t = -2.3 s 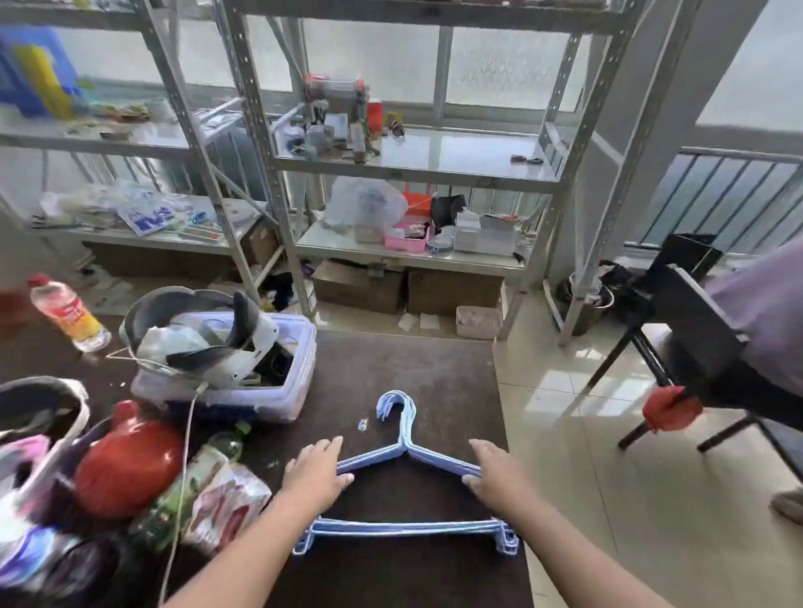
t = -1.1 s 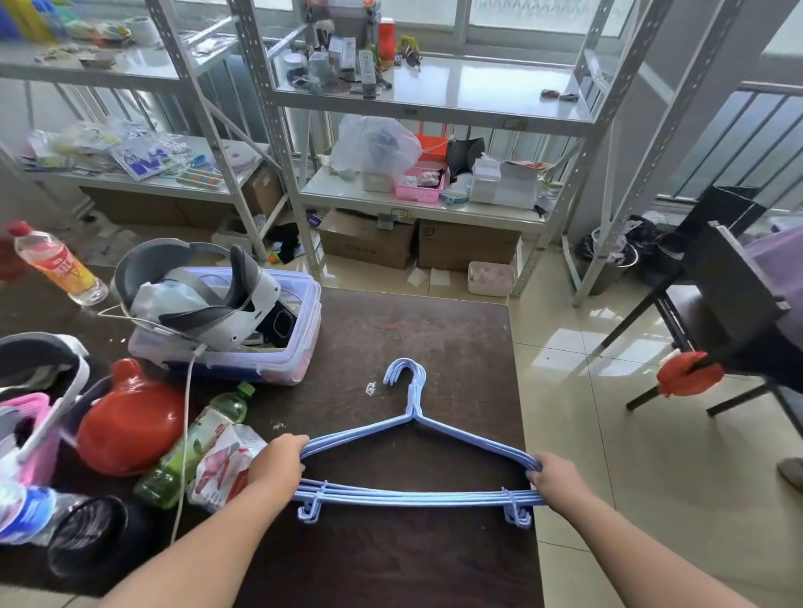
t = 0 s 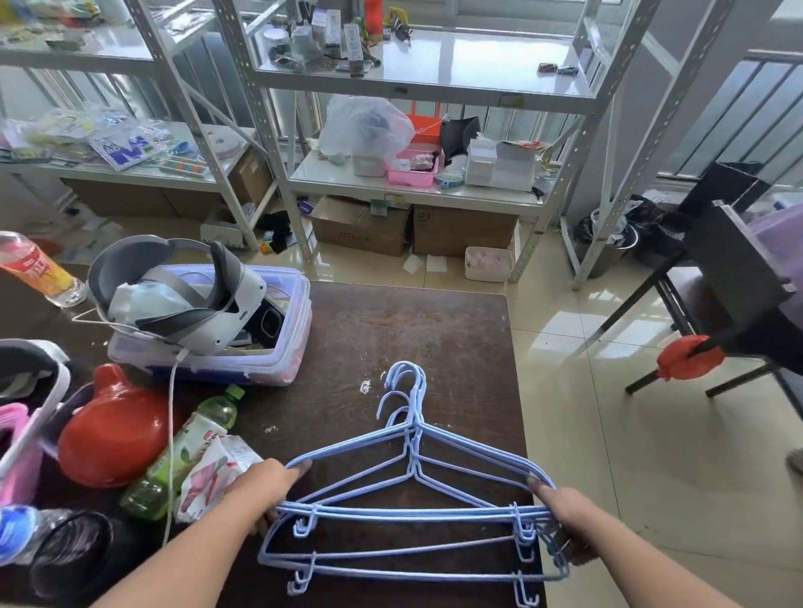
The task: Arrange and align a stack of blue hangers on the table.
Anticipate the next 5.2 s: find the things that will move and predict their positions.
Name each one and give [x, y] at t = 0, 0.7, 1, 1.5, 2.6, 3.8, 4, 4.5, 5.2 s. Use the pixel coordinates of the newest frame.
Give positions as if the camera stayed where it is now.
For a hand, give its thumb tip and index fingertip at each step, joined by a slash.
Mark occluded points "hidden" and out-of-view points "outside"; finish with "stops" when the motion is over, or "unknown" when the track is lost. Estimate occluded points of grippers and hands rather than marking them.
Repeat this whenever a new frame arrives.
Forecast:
left hand: [311, 458]/[278, 491] [305, 451]/[288, 475] [299, 456]/[294, 473] [297, 452]/[290, 467] [292, 459]/[288, 471] [290, 473]/[287, 472] [292, 470]/[292, 472] [297, 467]/[290, 472] [289, 458]/[291, 464]
right hand: [530, 476]/[551, 523] [540, 469]/[540, 496] [540, 466]/[536, 485] [553, 467]/[547, 484] [544, 473]/[543, 483] [535, 471]/[540, 470] [541, 472]/[543, 482] [539, 478]/[546, 486] [549, 470]/[558, 484]

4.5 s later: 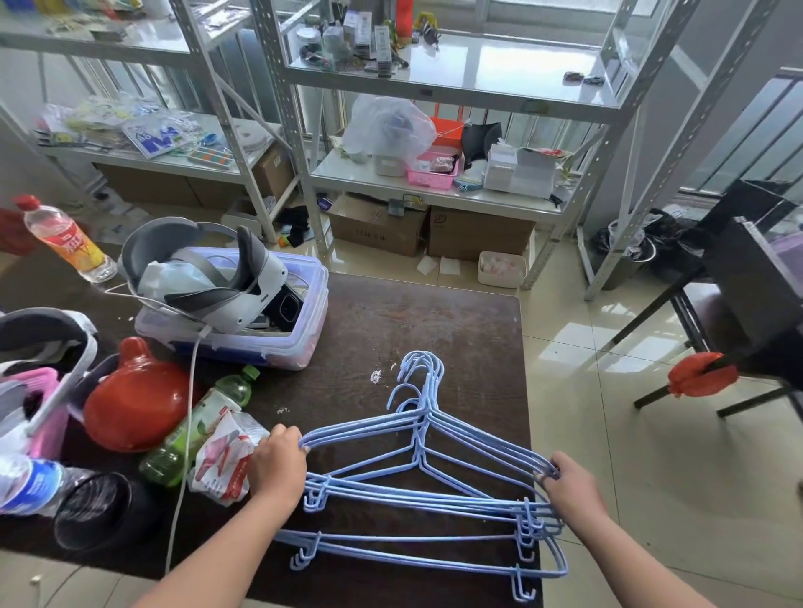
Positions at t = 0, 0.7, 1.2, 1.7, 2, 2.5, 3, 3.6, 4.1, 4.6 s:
stack of blue hangers: [425, 454] [428, 450] [423, 458] [425, 457] [426, 451] [426, 458] [424, 470] [424, 469] [425, 468] [419, 482]
left hand: [306, 447]/[300, 452] [300, 437]/[301, 442] [302, 456]/[300, 459] [300, 457]/[298, 465] [300, 448]/[298, 452] [299, 443]/[299, 457] [304, 456]/[301, 470] [301, 464]/[300, 477] [303, 461]/[303, 474] [290, 494]/[291, 499]
right hand: [542, 476]/[549, 484] [552, 467]/[561, 482] [541, 483]/[553, 496] [556, 476]/[554, 486] [551, 460]/[548, 473] [544, 469]/[558, 487] [544, 486]/[557, 505] [550, 490]/[558, 501] [560, 493]/[561, 503] [549, 503]/[559, 519]

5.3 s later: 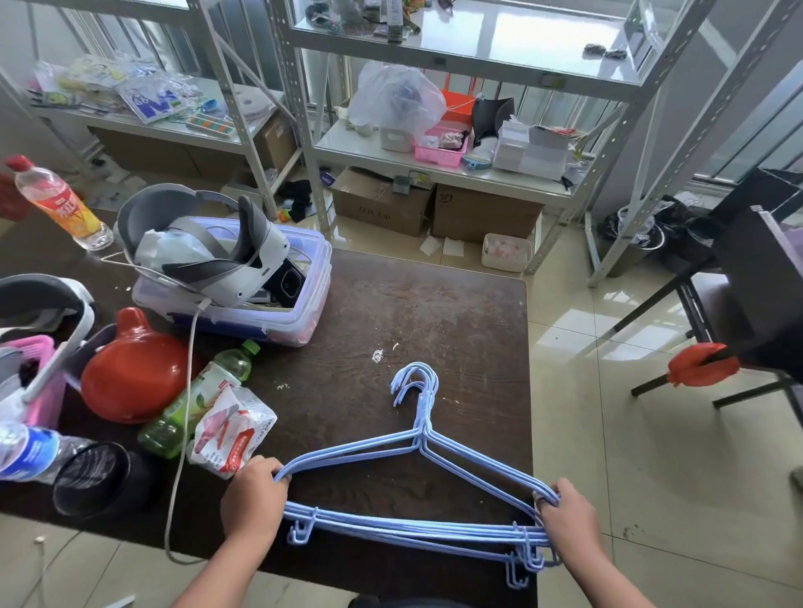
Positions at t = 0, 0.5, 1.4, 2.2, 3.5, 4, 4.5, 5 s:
stack of blue hangers: [419, 468] [414, 468] [411, 484] [414, 477] [420, 464] [422, 477] [414, 489] [413, 488]
left hand: [284, 478]/[285, 488] [275, 477]/[280, 481] [284, 499]/[279, 502] [292, 487]/[276, 490] [271, 477]/[289, 473] [266, 497]/[278, 499] [265, 504]/[279, 506] [267, 498]/[282, 491]
right hand: [542, 497]/[550, 509] [539, 493]/[548, 511] [536, 527]/[547, 537] [536, 516]/[544, 527] [549, 493]/[551, 513] [570, 538]/[557, 542] [558, 541]/[548, 547] [536, 537]/[545, 551]

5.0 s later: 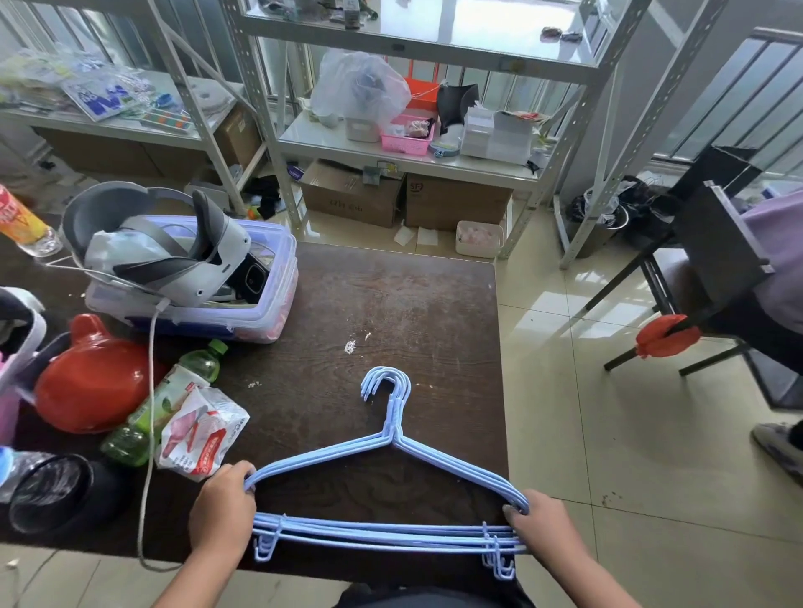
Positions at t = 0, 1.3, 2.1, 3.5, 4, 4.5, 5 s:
left hand: [242, 497]/[257, 488] [371, 386]/[370, 384] [369, 385]/[366, 379] [357, 442]/[355, 446] [374, 444]/[362, 442] [379, 440]/[371, 437] [363, 481]/[361, 464]
right hand: [511, 510]/[519, 522] [515, 515]/[521, 526] [531, 523]/[520, 532] [415, 439]/[414, 444] [402, 436]/[409, 433] [403, 435]/[404, 432] [412, 431]/[407, 433]

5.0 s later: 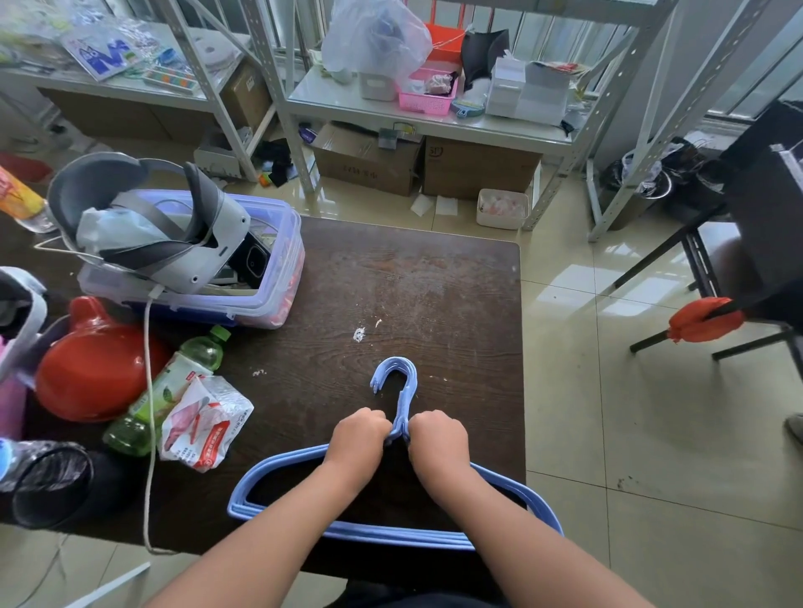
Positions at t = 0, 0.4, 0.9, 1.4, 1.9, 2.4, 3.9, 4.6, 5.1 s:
left hand: [371, 478]/[369, 463] [309, 464]/[306, 432] [255, 486]/[250, 479] [256, 487]/[248, 487] [242, 488]/[230, 496] [252, 493]/[243, 483] [403, 402]/[396, 401] [402, 405]/[399, 406] [400, 408]/[397, 402]
right hand: [423, 430]/[418, 431] [483, 482]/[494, 462] [545, 519]/[544, 525] [547, 518]/[546, 522] [553, 531]/[549, 545] [552, 532]/[547, 545] [532, 508]/[534, 506] [542, 519]/[544, 536] [532, 515]/[537, 527]

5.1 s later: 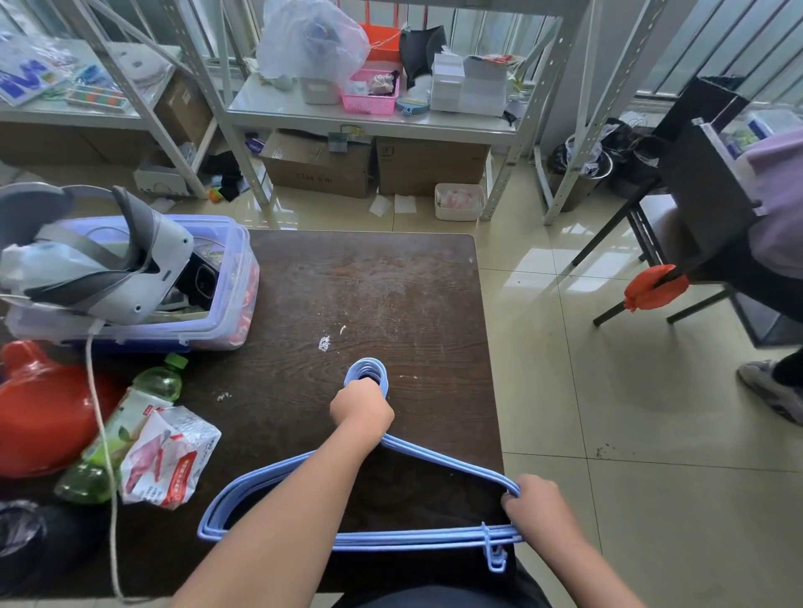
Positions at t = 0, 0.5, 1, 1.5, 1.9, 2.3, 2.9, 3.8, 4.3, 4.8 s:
left hand: [372, 412]/[369, 406] [371, 409]/[368, 406] [396, 403]/[379, 425] [247, 508]/[224, 484] [227, 501]/[222, 499] [214, 507]/[221, 505] [226, 501]/[227, 499] [229, 507]/[231, 497] [228, 507]/[234, 491] [233, 505]/[232, 488]
right hand: [512, 496]/[517, 507] [508, 498]/[510, 504] [512, 506]/[514, 510] [511, 519]/[522, 529] [520, 513]/[528, 529] [529, 508]/[526, 519] [524, 511]/[524, 524] [514, 520]/[516, 522] [533, 507]/[525, 521] [529, 514]/[519, 519]

